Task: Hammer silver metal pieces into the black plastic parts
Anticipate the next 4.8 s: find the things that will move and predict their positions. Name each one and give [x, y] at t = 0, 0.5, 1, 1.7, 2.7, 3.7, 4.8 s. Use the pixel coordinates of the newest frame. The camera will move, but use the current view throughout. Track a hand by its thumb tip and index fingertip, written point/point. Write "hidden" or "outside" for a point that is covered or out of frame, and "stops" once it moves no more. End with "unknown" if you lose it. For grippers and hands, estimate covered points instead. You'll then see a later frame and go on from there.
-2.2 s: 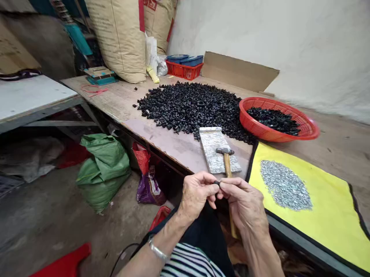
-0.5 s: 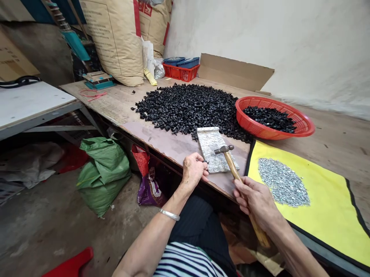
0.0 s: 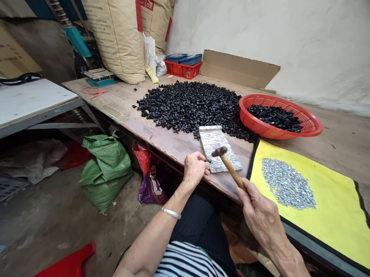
wooden-handled hammer: [239, 182] [233, 183] [233, 185] [247, 179] [243, 183] [235, 181] [235, 181]
small black plastic part: [209, 161] [206, 161] [207, 160] [207, 161] [208, 162] [224, 185] [218, 187]
left hand: [208, 164]/[206, 161] [209, 165]/[206, 162] [210, 164]/[206, 161] [208, 164]/[206, 161] [209, 165]/[206, 161] [227, 191]/[222, 187] [220, 190]/[218, 187]
right hand: [238, 188]/[235, 180] [235, 190]/[232, 181] [236, 190]/[234, 180] [243, 189]/[247, 175] [238, 191]/[241, 178] [231, 189]/[226, 183] [221, 189]/[222, 195]

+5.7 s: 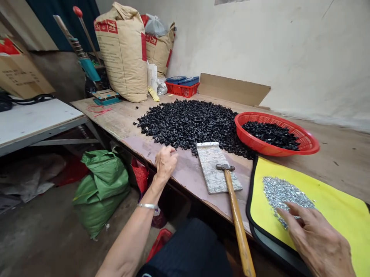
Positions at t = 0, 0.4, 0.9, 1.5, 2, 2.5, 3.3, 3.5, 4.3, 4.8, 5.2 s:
small black plastic part: hidden hidden hidden [205, 177] [206, 188] [206, 190] [212, 193] [212, 195] [219, 189] [225, 188] [226, 190]
left hand: [176, 155]/[177, 153] [180, 156]/[182, 148] [151, 122]/[143, 120] [172, 134]/[164, 131] [195, 151]/[187, 139] unknown

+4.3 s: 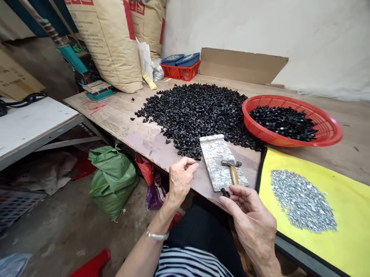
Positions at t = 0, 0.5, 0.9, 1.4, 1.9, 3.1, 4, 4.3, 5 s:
small black plastic part: [225, 192] [232, 192] [233, 197] [220, 194] [219, 195] [280, 201] [264, 200] [261, 202] [251, 200]
left hand: [198, 164]/[198, 166] [224, 191]/[227, 189] [238, 210]/[234, 201] [224, 197]/[216, 196] [222, 195]/[215, 193] [289, 206]/[272, 198] [272, 207]/[264, 201] [267, 206]/[263, 203] [256, 206]/[250, 200]
right hand: [223, 196]/[230, 189] [228, 194]/[234, 187] [237, 205]/[236, 192] [261, 210]/[259, 197] [303, 200]/[296, 200] [313, 205]/[309, 202] [269, 202]/[269, 200] [266, 202]/[267, 201] [255, 203]/[259, 202]

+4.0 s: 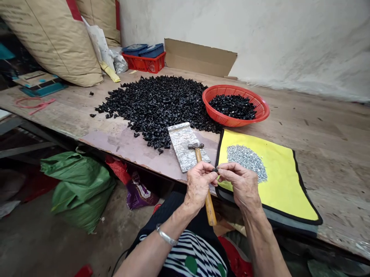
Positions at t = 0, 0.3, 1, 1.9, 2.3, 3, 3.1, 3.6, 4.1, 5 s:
wooden-handled hammer: [205, 189] [205, 189] [205, 189] [205, 189] [205, 184] [197, 172] [197, 173] [193, 169] [185, 173] [188, 191]
small black plastic part: [216, 170] [213, 172] [205, 172] [184, 166] [174, 157] [174, 158] [174, 158] [174, 158] stops
left hand: [219, 173]/[215, 171] [217, 174]/[214, 172] [208, 175]/[205, 172] [186, 166]/[183, 166] [176, 157]/[173, 157] stops
right hand: [219, 170]/[220, 170] [216, 171]/[217, 171] [208, 173]/[211, 172] [192, 163]/[195, 160] [198, 176]/[201, 175] [196, 173]/[199, 176] [196, 174]/[198, 175] [196, 177]/[197, 166] [195, 177]/[195, 167] [190, 156]/[191, 157]

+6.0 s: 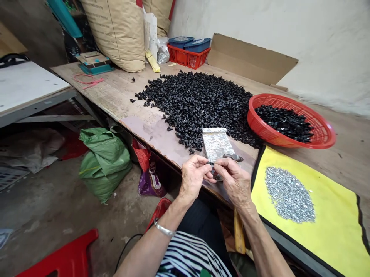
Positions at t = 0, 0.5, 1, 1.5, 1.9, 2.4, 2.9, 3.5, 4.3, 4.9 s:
wooden-handled hammer: [237, 214] [237, 214] [237, 214] [237, 214] [237, 214] [237, 214] [238, 196] [242, 196] [242, 185] [238, 183]
small black plastic part: [211, 163] [216, 167] [216, 168] [218, 173] [219, 174] [217, 172] [210, 163] stops
left hand: [213, 165]/[209, 163] [220, 168]/[214, 167] [219, 171]/[215, 169] [220, 175]/[216, 173] [222, 176]/[219, 175] [221, 175]/[216, 175] [210, 163]/[207, 162] stops
right hand: [217, 165]/[215, 168] [221, 167]/[221, 168] [219, 169]/[219, 168] [220, 173]/[223, 173] [221, 176]/[224, 174] [218, 174]/[221, 175] [232, 187]/[237, 190] [235, 194]/[235, 203] [237, 190]/[236, 195] [234, 191]/[234, 187]

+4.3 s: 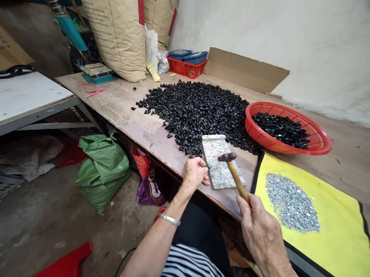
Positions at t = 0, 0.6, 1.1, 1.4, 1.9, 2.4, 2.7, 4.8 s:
wooden-handled hammer: [244, 194] [241, 192] [234, 196] [232, 195] [240, 203] [244, 210] [250, 208] [250, 208]
small black plastic part: [209, 168] [210, 168] [209, 168] [208, 167] [213, 177] [225, 194] [224, 202] hidden
left hand: [210, 170]/[207, 168] [210, 170]/[207, 169] [209, 171]/[207, 169] [208, 171]/[207, 168] [213, 180]/[208, 178] [225, 196]/[218, 192] [224, 204]/[220, 200] [211, 166]/[205, 163]
right hand: [239, 199]/[238, 204] [237, 200]/[237, 196] [235, 201]/[236, 196] [233, 200]/[234, 195] [233, 195]/[233, 183] [243, 197]/[234, 205] [228, 196]/[227, 209] [299, 208]/[299, 217]

